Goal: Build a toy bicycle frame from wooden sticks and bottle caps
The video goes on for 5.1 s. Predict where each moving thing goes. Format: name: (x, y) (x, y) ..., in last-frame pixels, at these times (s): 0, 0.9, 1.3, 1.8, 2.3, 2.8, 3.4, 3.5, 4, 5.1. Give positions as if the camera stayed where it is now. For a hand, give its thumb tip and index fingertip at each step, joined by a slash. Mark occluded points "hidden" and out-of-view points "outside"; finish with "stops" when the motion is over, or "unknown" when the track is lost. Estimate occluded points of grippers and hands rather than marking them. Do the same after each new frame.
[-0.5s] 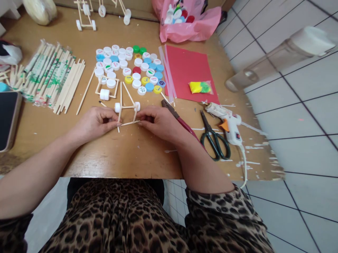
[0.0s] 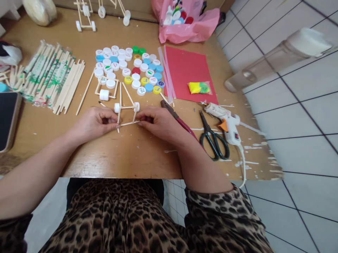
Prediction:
T-shaped wooden handlebar with black tips: (102, 105) (102, 105) (102, 105) (102, 105) (102, 105) (102, 105) (102, 108) (101, 108) (72, 71) (100, 82)
left hand: (120, 125)/(119, 126) (101, 99)/(106, 99) (83, 81)/(83, 81) (85, 89)/(87, 85) (83, 74)/(84, 70) (94, 112)/(93, 116) (97, 115)/(96, 118) (95, 116)/(94, 119) (82, 77)/(78, 82) (108, 88)/(107, 89)
right hand: (138, 121)/(135, 122) (155, 103)/(151, 103) (172, 94)/(168, 93) (167, 95)/(162, 91) (165, 95)/(158, 94) (162, 95)/(156, 95) (164, 95)/(157, 95) (164, 95)/(157, 94) (164, 95)/(156, 95) (160, 98)/(153, 98)

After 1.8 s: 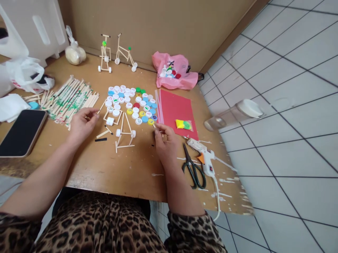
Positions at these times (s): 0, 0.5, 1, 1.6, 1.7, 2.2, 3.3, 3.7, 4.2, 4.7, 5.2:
T-shaped wooden handlebar with black tips: (105, 131) (105, 131) (105, 131) (107, 130) (106, 131) (93, 105) (109, 112) (105, 106) (101, 107) stops
left hand: (97, 114)/(99, 111) (100, 108)/(101, 104) (99, 132)/(98, 135) (101, 135)/(99, 137) (99, 135)/(98, 137) (97, 108)/(94, 111) (114, 116)/(113, 116) (113, 110)/(108, 109) (111, 112)/(108, 110) stops
right hand: (156, 129)/(153, 125) (154, 129)/(150, 127) (153, 128)/(148, 127) (154, 128)/(149, 127) (154, 128)/(149, 127) (154, 129)/(149, 127) (151, 130)/(146, 129) (150, 130)/(146, 129) (156, 127)/(152, 125) (157, 93)/(152, 92) (135, 102)/(133, 102)

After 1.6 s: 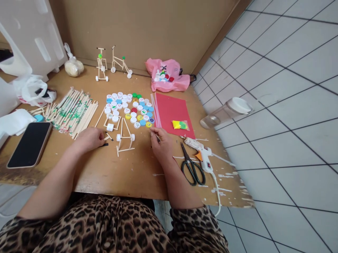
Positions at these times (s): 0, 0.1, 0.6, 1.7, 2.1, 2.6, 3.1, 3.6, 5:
T-shaped wooden handlebar with black tips: (108, 136) (107, 137) (94, 115) (109, 119) (105, 114) (101, 115) stops
left hand: (102, 141)/(101, 143) (101, 141)/(100, 143) (98, 116)/(95, 119) (113, 122)/(112, 122) (113, 117)/(108, 116) stops
right hand: (151, 131)/(147, 130) (151, 131)/(147, 130) (151, 132)/(146, 131) (149, 133)/(144, 133) (148, 133)/(144, 133) (153, 130)/(150, 129) (148, 102)/(144, 101) (132, 109)/(130, 109) (122, 114)/(122, 114)

